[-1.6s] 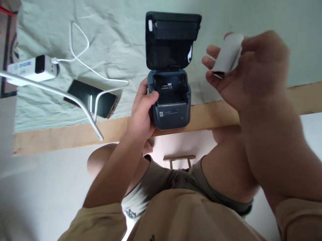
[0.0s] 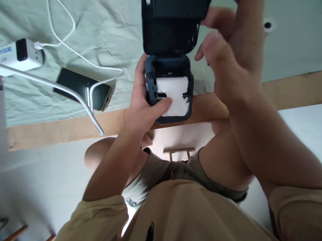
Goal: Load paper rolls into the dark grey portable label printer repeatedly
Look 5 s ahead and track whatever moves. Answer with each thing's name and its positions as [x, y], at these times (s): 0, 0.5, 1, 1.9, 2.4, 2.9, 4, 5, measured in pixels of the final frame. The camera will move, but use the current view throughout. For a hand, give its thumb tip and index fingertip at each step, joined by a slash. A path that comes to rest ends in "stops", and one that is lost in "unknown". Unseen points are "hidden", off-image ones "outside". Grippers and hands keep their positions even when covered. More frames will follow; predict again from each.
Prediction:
dark grey portable label printer: [169, 87] [168, 88] [169, 86] [174, 83] [175, 87] [171, 87] [172, 87] [169, 89]
thin paper roll with wide black core: [172, 86] hidden hidden [175, 78] [176, 83] [266, 8] [216, 51] [216, 51]
thick paper roll with small core: [268, 27] [268, 27] [268, 27] [268, 27] [268, 27] hidden [260, 20] [178, 69]
left hand: [171, 100]/[150, 53] [164, 92]/[153, 64] [143, 73]/[155, 57] [153, 76]/[159, 52] [163, 82]/[163, 57] [154, 76]/[155, 56] [154, 77]/[157, 56] [154, 80]/[154, 60]
right hand: [215, 30]/outside [170, 94]/[166, 59] [170, 88]/[170, 49] [217, 29]/outside [180, 87]/[177, 81] [235, 36]/[231, 13] [266, 25]/outside [169, 84]/[171, 60]

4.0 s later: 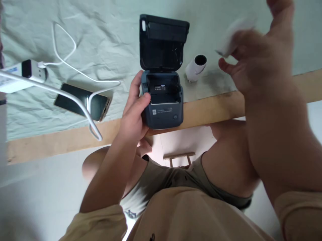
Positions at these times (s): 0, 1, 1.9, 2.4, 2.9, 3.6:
thick paper roll with small core: [235, 37] [168, 82] [164, 97] [163, 100] hidden hidden
left hand: [146, 90]/[148, 72] [145, 93]/[145, 75] [163, 111]/[142, 70] [164, 114]/[139, 66] [148, 99]/[147, 79] [149, 98]/[152, 87]
right hand: [241, 41]/outside [160, 95]/[160, 74] [183, 77]/[172, 49] [171, 92]/[166, 82] [164, 104]/[162, 66] [161, 107]/[158, 73]

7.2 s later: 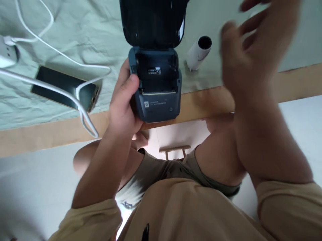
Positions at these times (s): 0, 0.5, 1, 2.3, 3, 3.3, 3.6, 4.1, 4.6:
dark grey portable label printer: [156, 82] [154, 82] [154, 83] [155, 82] [155, 85] [155, 84] [154, 83] [153, 82] [160, 87]
thin paper roll with wide black core: [199, 54] [202, 33] [166, 46] [158, 84] hidden hidden hidden [153, 78] [163, 82]
left hand: [130, 70]/[143, 53] [129, 70]/[144, 54] [133, 69]/[142, 53] [157, 97]/[140, 58] [145, 84]/[146, 69] [128, 76]/[145, 65] [129, 79]/[141, 66] [119, 68]/[144, 70] [147, 76]/[157, 72]
right hand: [208, 47]/outside [196, 52]/outside [175, 76]/[158, 30] [184, 38]/[179, 1] [159, 92]/[154, 53] [162, 81]/[158, 46] [166, 87]/[154, 38] [182, 35]/[193, 9] [167, 87]/[167, 75]

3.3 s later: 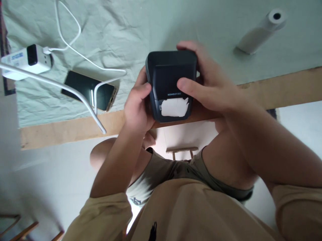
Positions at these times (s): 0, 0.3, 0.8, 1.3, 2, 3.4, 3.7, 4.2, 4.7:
dark grey portable label printer: [172, 85] [171, 84] [171, 83] [176, 88] [171, 86] [175, 85] [173, 86] [171, 85] [178, 83]
thin paper roll with wide black core: hidden hidden [172, 80] [179, 84] [238, 28] [216, 47] stops
thick paper roll with small core: [262, 31] [262, 31] [262, 31] [262, 31] [262, 31] hidden [177, 70] [168, 82] [183, 86]
left hand: [149, 78]/[163, 68] [148, 81]/[160, 69] [140, 71]/[161, 72] [165, 77]/[174, 74] [151, 72]/[157, 59] [159, 75]/[158, 58] [158, 75]/[157, 59] [171, 90]/[153, 58] [174, 110]/[156, 52]
right hand: [178, 82]/[175, 50] [182, 87]/[173, 44] [203, 40]/[214, 16] [181, 88]/[181, 77] [224, 44]/[228, 25] unknown

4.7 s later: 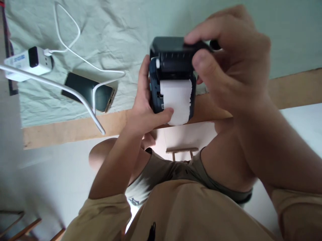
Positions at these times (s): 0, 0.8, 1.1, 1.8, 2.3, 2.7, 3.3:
dark grey portable label printer: [174, 86] [168, 91] [172, 90] stops
black smartphone: [88, 92] [88, 92] [88, 92] [99, 93] [127, 95] [124, 101] [125, 101]
left hand: [170, 112]/[152, 54] [161, 88]/[160, 75] [141, 82]/[141, 69] [128, 113]/[125, 99] [143, 111]/[125, 79] [132, 109]/[106, 74] [134, 126]/[111, 80]
right hand: [197, 54]/[186, 37] [171, 95]/[170, 60] [174, 95]/[172, 60] [173, 95]/[174, 61] [172, 96]/[173, 62] [174, 95]/[175, 62] [174, 97]/[173, 64]

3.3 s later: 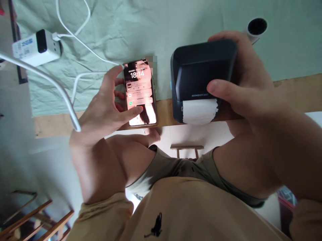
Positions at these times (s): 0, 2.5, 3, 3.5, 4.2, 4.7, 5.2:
dark grey portable label printer: [201, 80] [201, 81] [200, 82] [199, 83] [198, 82] [198, 83] [203, 66]
black smartphone: [140, 92] [140, 91] [140, 91] [140, 91] [139, 81] [135, 70] [130, 76]
right hand: [204, 89]/[207, 48] [204, 86]/[207, 47] [204, 86]/[206, 46] [201, 88]/[204, 47] [202, 88]/[206, 46] [201, 87]/[204, 47] [216, 72]/[213, 16]

